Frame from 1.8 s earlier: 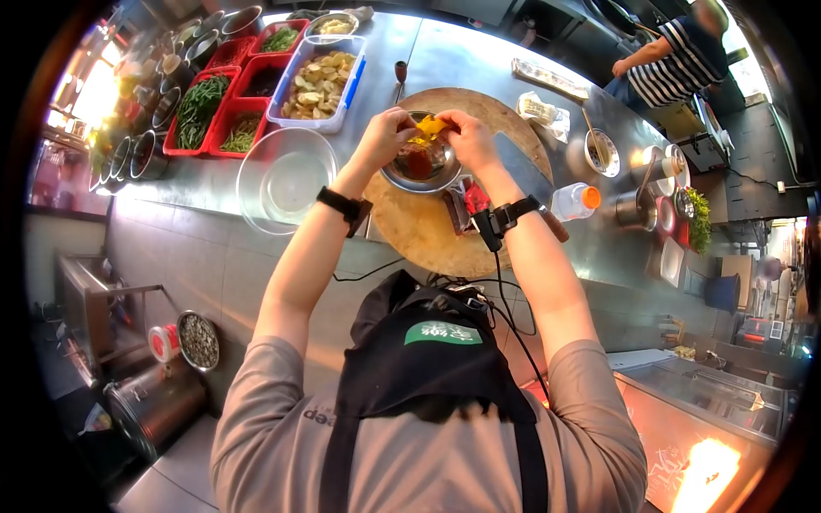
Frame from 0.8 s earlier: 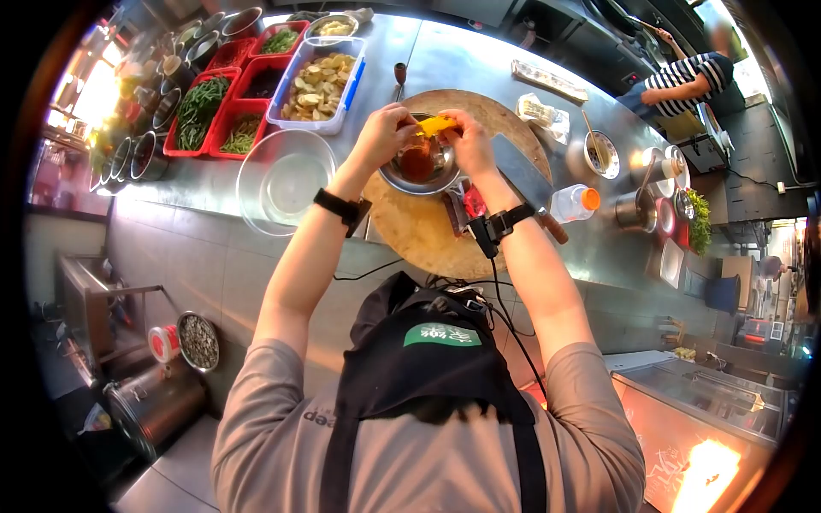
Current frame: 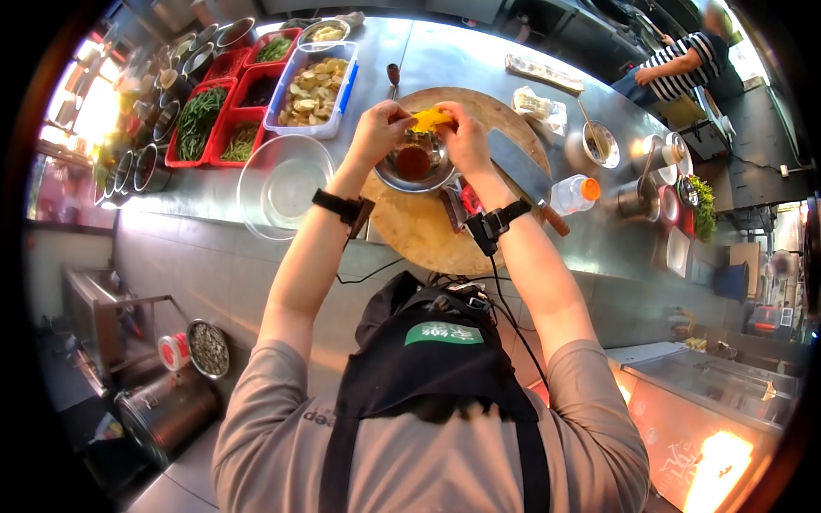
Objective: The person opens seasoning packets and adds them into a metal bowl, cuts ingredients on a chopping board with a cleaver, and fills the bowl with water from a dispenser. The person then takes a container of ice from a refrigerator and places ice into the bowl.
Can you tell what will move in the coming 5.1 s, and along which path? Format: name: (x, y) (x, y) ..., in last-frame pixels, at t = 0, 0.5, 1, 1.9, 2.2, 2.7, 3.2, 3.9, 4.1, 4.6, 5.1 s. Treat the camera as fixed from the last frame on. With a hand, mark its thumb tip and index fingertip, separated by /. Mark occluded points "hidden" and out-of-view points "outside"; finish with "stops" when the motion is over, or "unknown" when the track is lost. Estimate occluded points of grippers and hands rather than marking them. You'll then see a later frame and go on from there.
yellow seasoning packet: (430, 119) (406, 125) (457, 162) (545, 220) (517, 227) (493, 212) stops
red seasoning packet: (471, 200) (471, 200) (503, 198) (579, 228) (570, 226) (550, 211) (544, 208) (543, 210) (540, 214) (565, 199) (473, 168)
cleaver with wooden handle: (522, 169) (522, 169) (522, 169) (522, 169) (526, 169) (577, 217) (553, 208) (588, 183) (556, 165) (525, 161) (525, 161)
left hand: (412, 120)/(407, 121) (392, 135)/(390, 138) (450, 173)/(442, 151) (567, 222)/(570, 218) (548, 212)/(544, 209) (529, 204)/(529, 198) (525, 210)/(527, 204) (524, 202)/(526, 194) (523, 199)/(523, 191) (530, 194)/(524, 181) (449, 153)/(449, 153)
right hand: (442, 124)/(442, 105) (471, 162)/(477, 135) (500, 199)/(501, 188) (551, 216)/(552, 209) (551, 212)/(556, 193) (598, 245)/(597, 224) (597, 251)/(588, 231) (615, 240)/(612, 214) (579, 212)/(571, 191) (545, 172)/(541, 161) (465, 165)/(458, 161)

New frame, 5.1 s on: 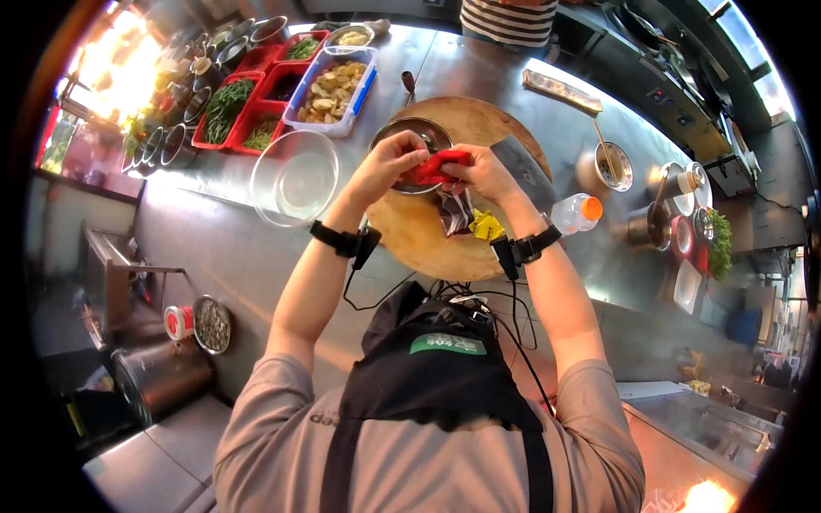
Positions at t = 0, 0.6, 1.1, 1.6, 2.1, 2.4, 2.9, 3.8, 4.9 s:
red seasoning packet: (436, 165) (434, 161) (419, 152) (428, 151) (425, 150) (418, 151) (416, 147) (417, 143) (423, 142)
left hand: (425, 154)/(427, 154) (391, 153)/(390, 149) (414, 157)/(416, 151) (419, 159)/(419, 151) (419, 150)/(422, 146) (414, 141)/(414, 139) (416, 137)/(413, 137) (414, 141)/(408, 138) (423, 143)/(415, 140)
right hand: (443, 167)/(439, 163) (437, 151)/(432, 152) (424, 144)/(426, 139) (431, 145)/(427, 154) (431, 134)/(424, 149) (426, 144)/(423, 139) (427, 140)/(425, 136) stops

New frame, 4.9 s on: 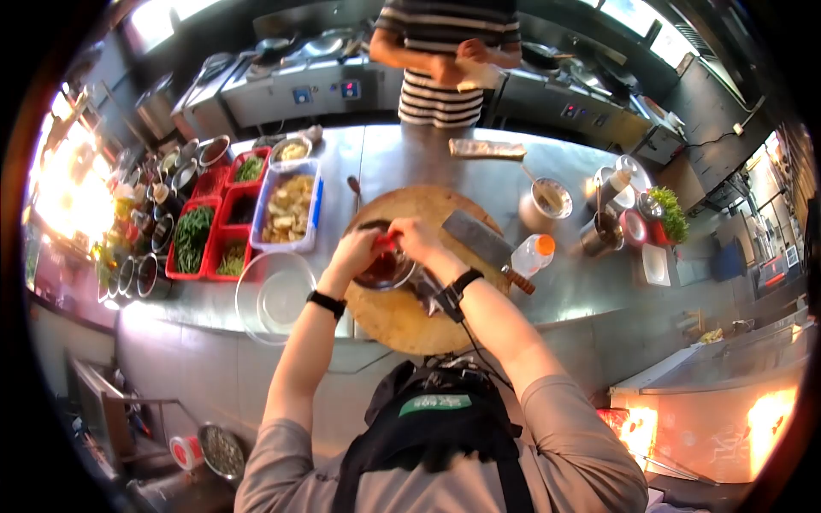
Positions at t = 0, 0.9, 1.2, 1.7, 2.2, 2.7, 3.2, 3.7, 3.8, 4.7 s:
yellow seasoning packet: hidden (458, 295) (456, 293) (458, 295) (528, 295) (678, 337) (701, 319) (700, 272) (693, 266) hidden
red seasoning packet: (387, 241) (378, 238) (373, 240) (399, 255) (502, 299) (666, 332) (693, 316) (695, 274) (688, 269) hidden
left hand: (389, 243)/(381, 242) (377, 241)/(373, 238) (377, 235)/(375, 232) (404, 250)/(402, 245) (501, 293)/(506, 291) (667, 331)/(666, 329) (698, 318)/(695, 317) (698, 276)/(696, 276) (698, 274)/(696, 273) (711, 267)/(708, 269)
right hand: (394, 237)/(389, 233) (460, 255)/(458, 248) (462, 295)/(458, 276) (459, 291)/(454, 285) (525, 292)/(526, 289) (670, 337)/(673, 333) (695, 318)/(694, 312) (699, 272)/(697, 269) (692, 265)/(690, 263) (705, 263)/(704, 258)

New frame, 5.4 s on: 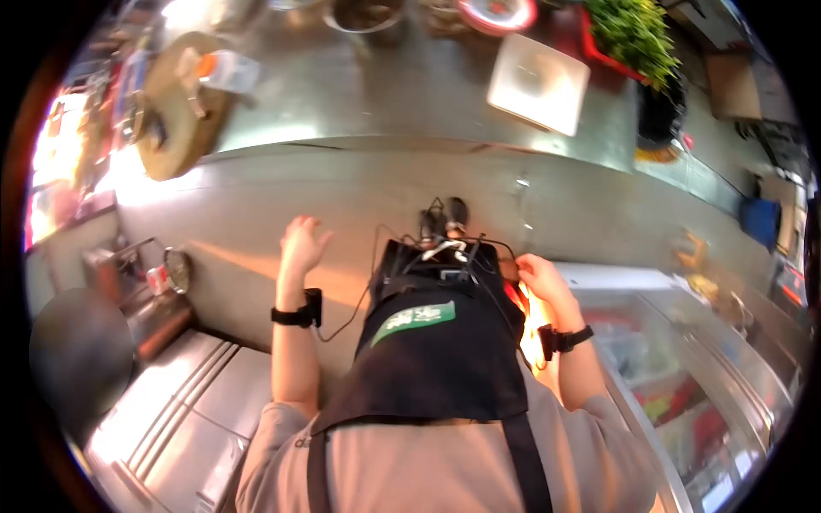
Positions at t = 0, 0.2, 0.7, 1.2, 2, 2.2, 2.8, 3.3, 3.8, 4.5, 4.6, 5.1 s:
clear packet of dark sauce: (160, 132) (160, 132) (160, 132) (160, 132) (160, 132) (160, 132) (160, 132) (160, 132) (160, 132) (160, 132) (160, 132) (143, 164)
long-handled floor squeegee: (447, 387) (447, 387) (447, 387) (513, 408) (535, 419) (559, 390) (562, 254) (567, 335) (515, 424) (399, 347) stops
left hand: (331, 230)/(321, 212) (301, 214)/(288, 193) (330, 208)/(333, 194) (466, 322)/(499, 301) (531, 400)/(559, 405) (547, 376)/(566, 385) (575, 263)/(577, 264) (546, 308)/(579, 297) (350, 283)/(355, 258) (159, 157)/(156, 149) (159, 154)/(157, 146) (118, 173)/(118, 175)
right hand: (522, 271)/(521, 260) (497, 247)/(497, 237) (480, 422)/(487, 423) (538, 476)/(538, 474) (577, 465)/(577, 475) (610, 494)/(612, 495) (661, 288)/(659, 294) (610, 475)/(608, 468) (563, 510)/(559, 507) (314, 289)/(327, 276) (240, 247)/(247, 229) (175, 118)/(173, 105)

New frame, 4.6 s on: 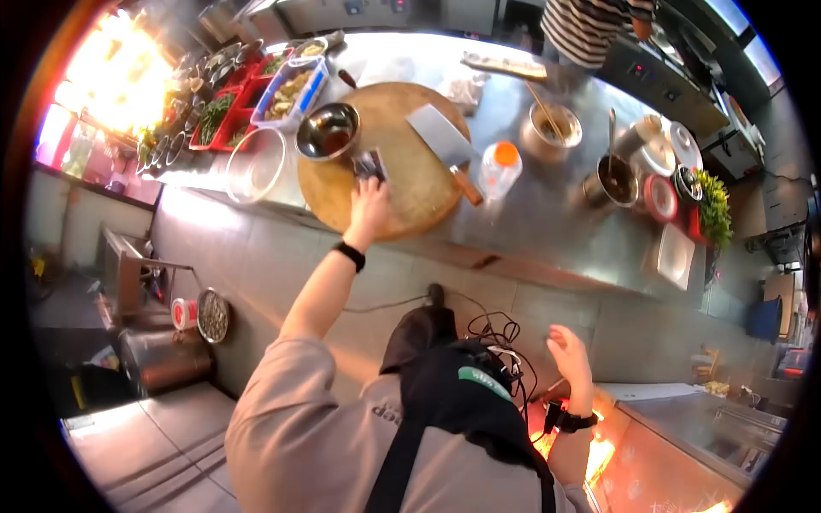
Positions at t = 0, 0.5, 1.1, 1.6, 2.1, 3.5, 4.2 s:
clear packet of dark sauce: (369, 168) (362, 197) (401, 226) (385, 216) (392, 226) (392, 230) (408, 226)
cleaver with wooden handle: (440, 136) (439, 135) (468, 175) (439, 200) (452, 219) (435, 213) (439, 189)
left hand: (384, 199)/(385, 188) (350, 185)/(343, 187) (396, 209)/(392, 208) (387, 204)/(384, 203) (391, 219)/(388, 216) (390, 222)/(394, 218) (392, 222)/(398, 216)
right hand: (551, 343)/(554, 328) (445, 176)/(445, 159) (415, 220)/(424, 209) (385, 225)/(396, 216) (389, 243)/(396, 236) (389, 237)/(403, 227) (396, 227)/(410, 217)

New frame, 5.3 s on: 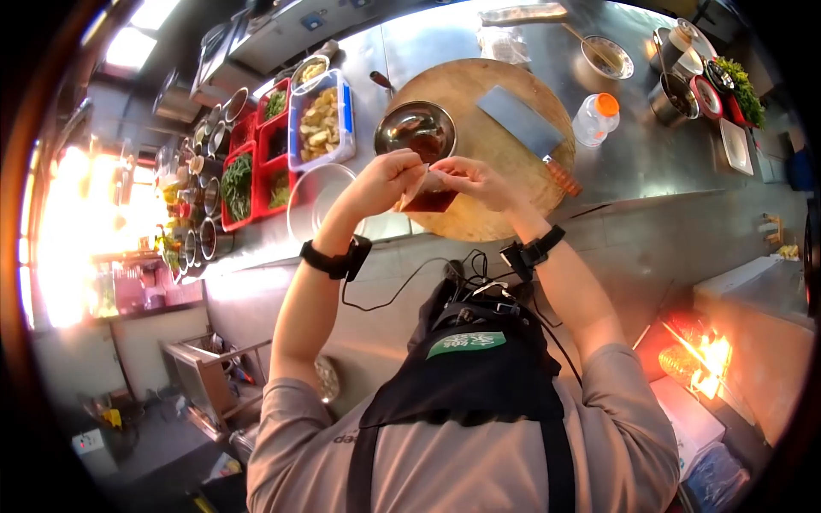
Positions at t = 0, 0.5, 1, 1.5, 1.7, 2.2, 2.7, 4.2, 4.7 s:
clear packet of dark sauce: (428, 194) (403, 167) (407, 161) (411, 151) (415, 144) (418, 139) (415, 143) (409, 141) (408, 140)
left hand: (421, 173)/(413, 180) (383, 134)/(387, 132) (390, 138)/(400, 150) (398, 148)/(414, 145) (397, 149)/(413, 142) (400, 147)/(415, 137) (402, 148)/(415, 136) (405, 138)/(413, 135) (406, 134)/(417, 134)
right hand: (445, 178)/(433, 177) (409, 149)/(408, 160) (417, 143)/(415, 155) (408, 128)/(428, 132) (420, 117)/(437, 118) (405, 118)/(429, 124) (417, 124)/(431, 128) (410, 135)/(424, 132) (406, 134)/(419, 134)

